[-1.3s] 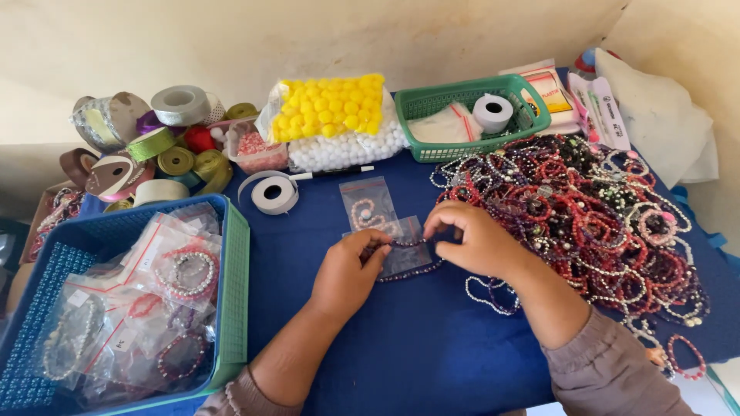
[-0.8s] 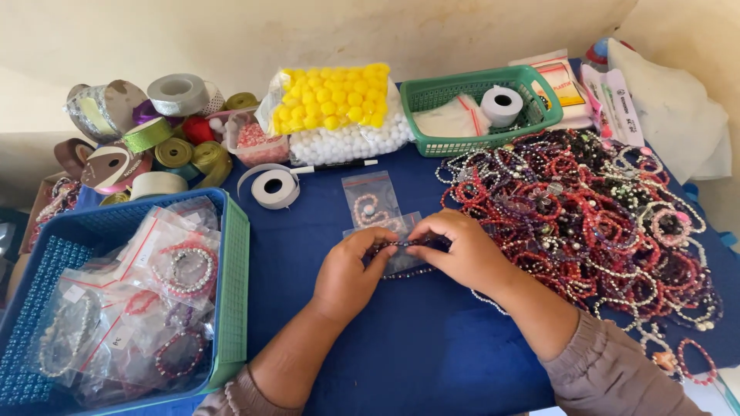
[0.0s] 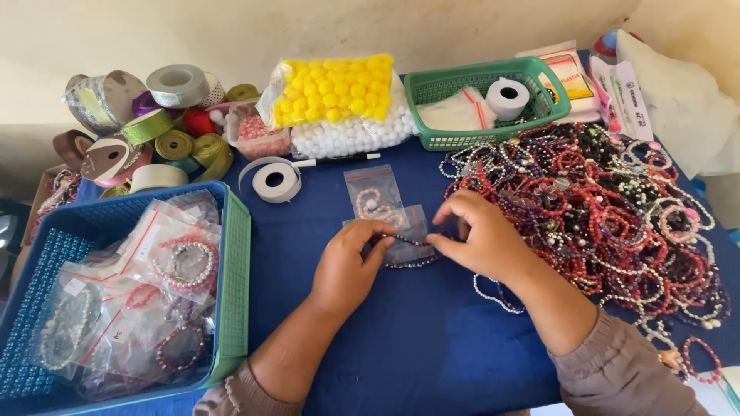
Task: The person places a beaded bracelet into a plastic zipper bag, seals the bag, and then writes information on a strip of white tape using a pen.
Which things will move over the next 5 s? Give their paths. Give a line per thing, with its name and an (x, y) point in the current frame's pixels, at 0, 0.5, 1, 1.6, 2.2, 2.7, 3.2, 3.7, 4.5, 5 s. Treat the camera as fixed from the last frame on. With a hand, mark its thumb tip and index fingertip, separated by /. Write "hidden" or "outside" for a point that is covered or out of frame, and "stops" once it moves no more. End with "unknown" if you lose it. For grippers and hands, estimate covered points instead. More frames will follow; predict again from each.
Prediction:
dark purple beaded bracelet: (407, 252) (409, 248) (414, 251) (418, 255) (416, 259) (415, 250) (414, 254) (423, 257) (425, 269) (425, 269)
left hand: (390, 241)/(389, 230) (389, 242)/(389, 229) (388, 244)/(388, 233) (392, 252)/(395, 231) (380, 253)/(394, 226) (388, 247)/(392, 231) (391, 253)/(397, 230) (389, 248)/(392, 224) (397, 249)/(393, 216) (416, 271)/(394, 200)
right hand: (433, 240)/(445, 229) (427, 235)/(427, 225) (440, 238)/(443, 222) (421, 244)/(419, 231) (432, 237)/(430, 227) (432, 240)/(431, 218) (422, 247)/(425, 238) (440, 239)/(441, 234) (417, 237)/(421, 232) (415, 236)/(413, 232)

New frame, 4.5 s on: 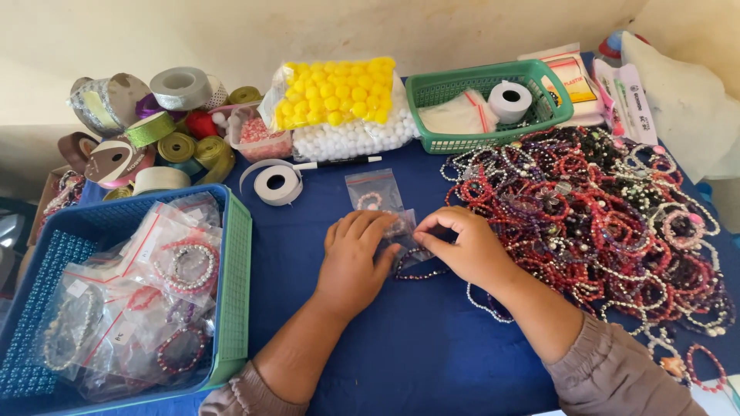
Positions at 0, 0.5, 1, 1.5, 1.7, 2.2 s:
left hand: (397, 251)/(393, 218) (416, 273)/(394, 202) (418, 269)/(395, 208) (407, 264)/(393, 215) (414, 262)/(395, 217) (421, 269)/(400, 223)
right hand: (418, 239)/(422, 234) (416, 238)/(414, 234) (414, 243)/(406, 231) (413, 263)/(405, 250) (409, 257)/(407, 249) (419, 242)/(406, 232)

